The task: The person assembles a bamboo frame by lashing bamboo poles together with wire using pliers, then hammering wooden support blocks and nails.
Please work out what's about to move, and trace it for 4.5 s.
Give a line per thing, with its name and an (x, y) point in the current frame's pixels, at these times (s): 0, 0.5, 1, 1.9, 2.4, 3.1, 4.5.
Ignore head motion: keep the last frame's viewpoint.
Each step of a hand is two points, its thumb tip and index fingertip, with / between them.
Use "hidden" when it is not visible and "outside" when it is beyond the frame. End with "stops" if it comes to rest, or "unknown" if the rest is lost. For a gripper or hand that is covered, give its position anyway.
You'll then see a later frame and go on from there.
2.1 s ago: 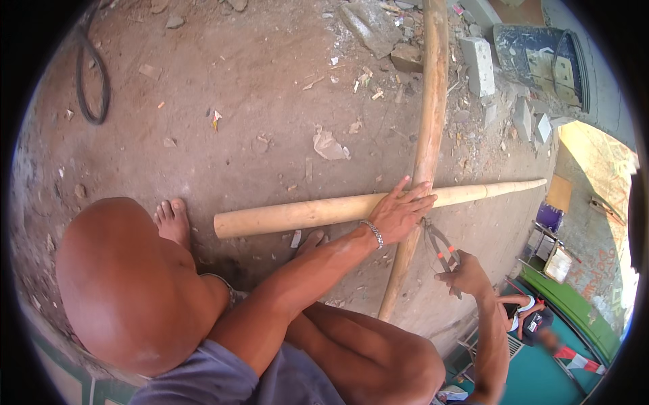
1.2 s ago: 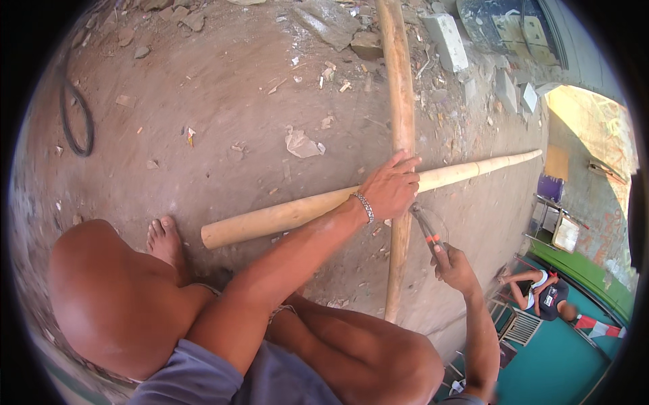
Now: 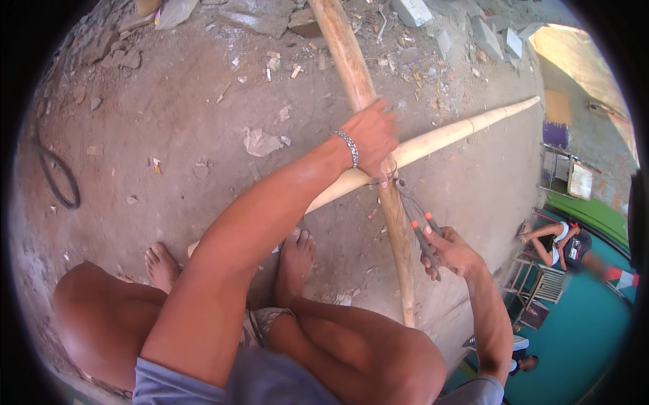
pliers with black and orange handles: (422, 223) (439, 201) (424, 220) (417, 235) (397, 237) (423, 216) (417, 219)
brown wooden pole: (371, 127) (369, 119) (372, 122) (376, 139) (376, 139) (376, 139) (372, 126)
left hand: (382, 185)/(379, 146) (376, 183)/(376, 154) (377, 182)/(379, 157) (405, 191)/(378, 189) (393, 195)/(386, 197) (400, 199)/(396, 207) (386, 181)/(399, 169)
right hand: (421, 233)/(423, 250) (460, 220)/(460, 200) (429, 233)/(424, 244) (426, 261)/(417, 242) (386, 254)/(388, 241) (431, 244)/(419, 225) (414, 235)/(417, 224)

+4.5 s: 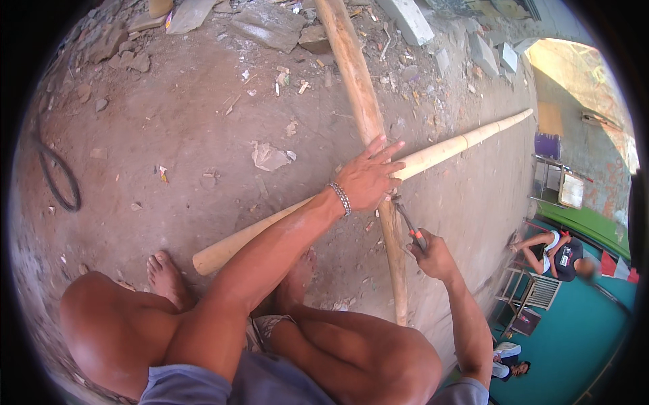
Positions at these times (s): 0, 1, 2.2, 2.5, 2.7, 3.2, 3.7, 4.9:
right hand: (411, 247)/(414, 236) (399, 256)/(393, 252) (435, 246)/(439, 239) (421, 252)/(417, 252) (413, 254)/(408, 252) (402, 252)/(402, 253) stops

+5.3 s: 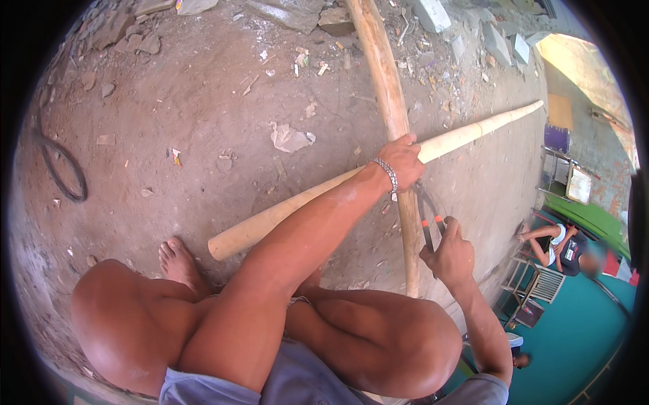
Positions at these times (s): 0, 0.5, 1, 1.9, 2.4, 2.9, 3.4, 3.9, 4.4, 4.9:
pliers with black and orange handles: (431, 221) (442, 213) (432, 219) (382, 250) (351, 258) (357, 241) (343, 260) stops
brown wooden pole: (398, 132) (397, 130) (398, 131) (392, 132) (380, 145) (380, 145) (374, 143) (385, 141) stops
twisted wire lashing: (417, 183) (416, 182) (414, 185) (406, 174) stops
left hand: (404, 177)/(407, 176) (403, 175)/(408, 174) (402, 175)/(406, 175) (404, 164)/(417, 156) (360, 192)/(364, 159) (373, 182)/(368, 156) (353, 186)/(352, 158) (352, 184)/(352, 161) (355, 184)/(369, 154) (354, 186)/(370, 155)
right hand: (435, 248)/(450, 221) (453, 234)/(464, 217) (430, 237)/(436, 246) (366, 253)/(362, 261) (339, 260)/(336, 264) (338, 246)/(348, 247) (390, 233)/(404, 229) (388, 240)/(398, 239) (390, 237)/(401, 235) (393, 236)/(403, 231)

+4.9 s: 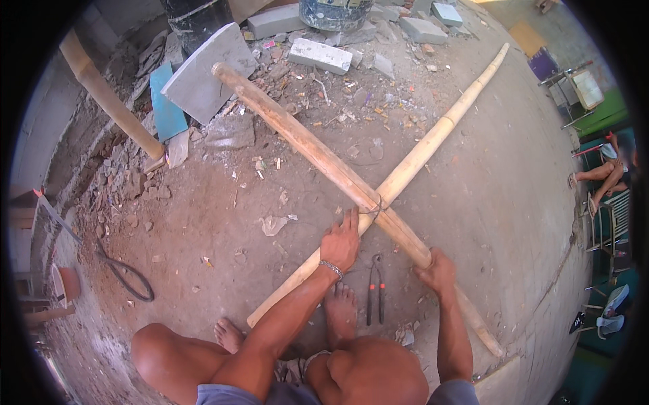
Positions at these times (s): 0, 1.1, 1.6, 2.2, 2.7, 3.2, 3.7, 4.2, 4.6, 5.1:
brown wooden pole: (360, 193) (343, 180) stops
looped bundle of dark wire: (127, 276) (127, 276) (127, 276) (119, 278) (119, 279) (113, 278) (111, 280) (94, 300) (95, 306) (80, 316)
left hand: (356, 240)/(353, 207) (239, 208)/(235, 183) (166, 272)/(162, 248) (154, 292)/(147, 295) (159, 293)/(153, 292) (129, 289)/(119, 290) (122, 288)/(117, 291) (85, 314)/(88, 312) (76, 324)/(85, 337) (72, 321)/(81, 325)
right hand: (419, 268)/(429, 259) (358, 277)/(361, 257) (362, 270)/(359, 263) (347, 278)/(345, 264) (330, 222)/(326, 215) (360, 282)/(362, 271) (366, 278)/(368, 274) (352, 229)/(354, 221) (363, 277)/(362, 270) (375, 274)/(377, 269)

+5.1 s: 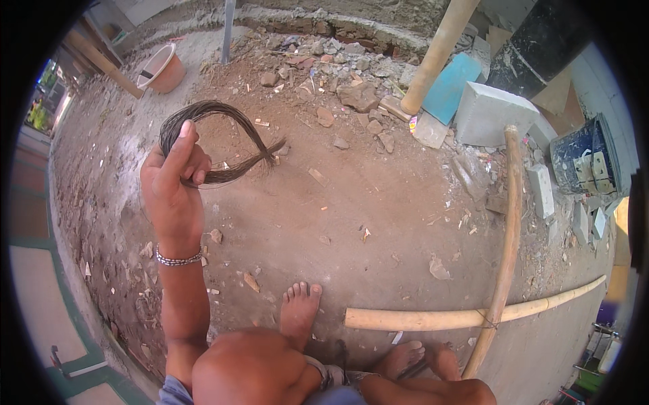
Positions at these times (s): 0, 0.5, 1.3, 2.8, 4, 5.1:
looped bundle of dark wire: (218, 142) (133, 147) (309, 180) (306, 189) (289, 164) hidden
left hand: (184, 126)/(190, 145) (127, 176)/(170, 151) (371, 243)/(368, 223) (351, 237)/(342, 226) (356, 207)/(350, 214) (276, 43)/(255, 47)
right hand: (432, 350)/(435, 348) (571, 249)/(570, 225) (370, 233)/(372, 228) (361, 236)/(362, 224) (364, 211)/(366, 229) (544, 398)/(521, 401)

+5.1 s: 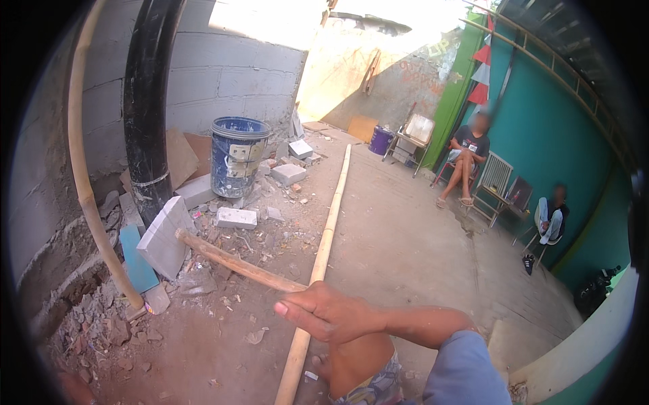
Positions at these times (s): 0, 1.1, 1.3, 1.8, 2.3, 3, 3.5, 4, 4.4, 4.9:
brown wooden pole: (284, 286) (284, 286) (284, 286) (284, 286) (284, 286) (284, 286) (284, 286) (290, 293) stops
thin strand of wire: hidden (331, 218) (325, 236) (335, 262) (333, 257) (326, 259) (387, 301) (433, 312) (453, 333) (438, 338)
left hand: (61, 347)/(58, 360) (316, 226)/(304, 239) (302, 237)/(290, 243) (301, 260)/(284, 261) (272, 253)/(252, 251) (281, 253)/(264, 256) (287, 266)/(273, 266) (293, 295)/(286, 286) (293, 305)/(286, 293) (311, 278)/(300, 269)
right hand: (282, 311)/(298, 319) (354, 208)/(347, 228) (349, 231)/(343, 242) (367, 267)/(365, 273) (381, 263)/(380, 270) (362, 267)/(356, 268) (399, 297)/(397, 300) (447, 332)/(440, 341) (457, 358)/(449, 364) (446, 366)/(438, 371)

